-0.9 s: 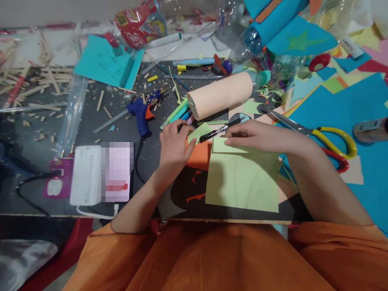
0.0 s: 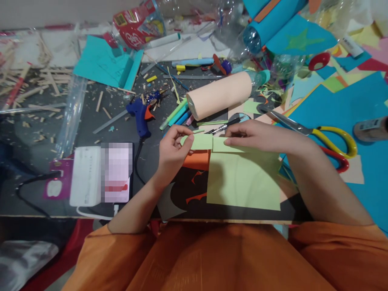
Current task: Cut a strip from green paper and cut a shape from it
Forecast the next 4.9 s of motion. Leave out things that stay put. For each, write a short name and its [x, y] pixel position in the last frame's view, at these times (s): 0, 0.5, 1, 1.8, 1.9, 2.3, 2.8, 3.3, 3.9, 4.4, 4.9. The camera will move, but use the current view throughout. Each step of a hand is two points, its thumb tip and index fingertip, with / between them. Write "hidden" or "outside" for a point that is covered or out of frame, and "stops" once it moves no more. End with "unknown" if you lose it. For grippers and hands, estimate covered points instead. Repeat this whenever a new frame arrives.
light green paper sheet: [245, 174] [245, 173] [240, 175] [239, 180] [239, 181] [239, 181] [237, 181] [231, 176] [228, 177] [227, 172] [226, 176]
small light green paper strip: [199, 141] [200, 143] [213, 147] hidden hidden hidden hidden hidden hidden hidden hidden
left hand: [196, 137]/[191, 137] [196, 137]/[192, 139] [204, 142]/[201, 146] [208, 150]/[205, 157] [208, 151]/[205, 158] [208, 151]/[205, 159] [207, 150]/[205, 155] [200, 139]/[198, 146] [203, 144]/[201, 149] stops
right hand: [222, 143]/[233, 148] [223, 142]/[233, 147] [217, 146]/[227, 151] [211, 145]/[218, 151] [210, 145]/[215, 151] [210, 145]/[214, 151] [210, 146]/[217, 152] [223, 143]/[227, 148] [230, 146]/[236, 149] [254, 137]/[267, 142] [227, 158]/[219, 142]

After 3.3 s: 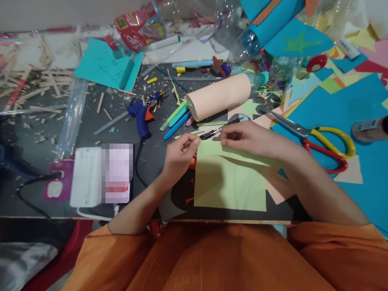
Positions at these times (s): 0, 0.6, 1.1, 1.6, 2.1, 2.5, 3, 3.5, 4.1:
light green paper sheet: [231, 176] [228, 177] [227, 172] [226, 176] [225, 178] [221, 181] [220, 177] [235, 167] [242, 168]
left hand: [200, 140]/[199, 146] [203, 144]/[201, 150] [200, 142]/[198, 147] [202, 143]/[199, 148] [213, 153]/[208, 145] [209, 146]/[207, 156] [205, 142]/[204, 151] [207, 145]/[201, 158] [211, 152]/[213, 158]
right hand: [223, 144]/[227, 148] [230, 146]/[235, 149] [253, 137]/[266, 142] [227, 158]/[218, 142] [233, 144]/[226, 149] [228, 146]/[226, 147] [234, 146]/[235, 146] [249, 131]/[257, 133] [258, 129]/[249, 124]

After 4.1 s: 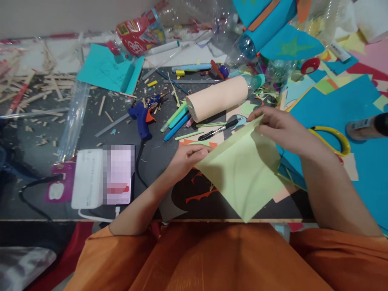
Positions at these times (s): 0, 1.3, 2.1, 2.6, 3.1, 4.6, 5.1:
light green paper sheet: [241, 167] [204, 103] [217, 106] [207, 100] [206, 96] [220, 82] [250, 130]
scissors with red and yellow handles: [307, 133] [306, 136] [285, 161] [264, 186] [265, 193] hidden hidden
left hand: [211, 152]/[213, 158] [197, 139]/[193, 127] [200, 135]/[197, 147] [196, 134]/[199, 137] [197, 138]/[200, 135] [206, 143]/[198, 133] [205, 145]/[199, 140]
right hand: [256, 129]/[247, 124] [307, 147]/[307, 129] unknown

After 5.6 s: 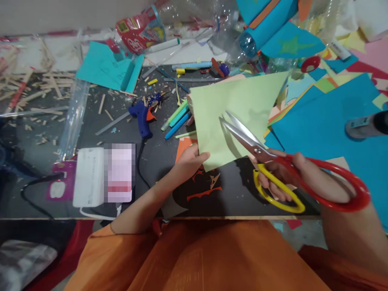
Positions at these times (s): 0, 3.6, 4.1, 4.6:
light green paper sheet: [232, 117] [215, 97] [210, 102] [209, 102]
left hand: [211, 154]/[213, 151] [192, 132]/[207, 128] [191, 132]/[201, 125] [191, 133]/[200, 125]

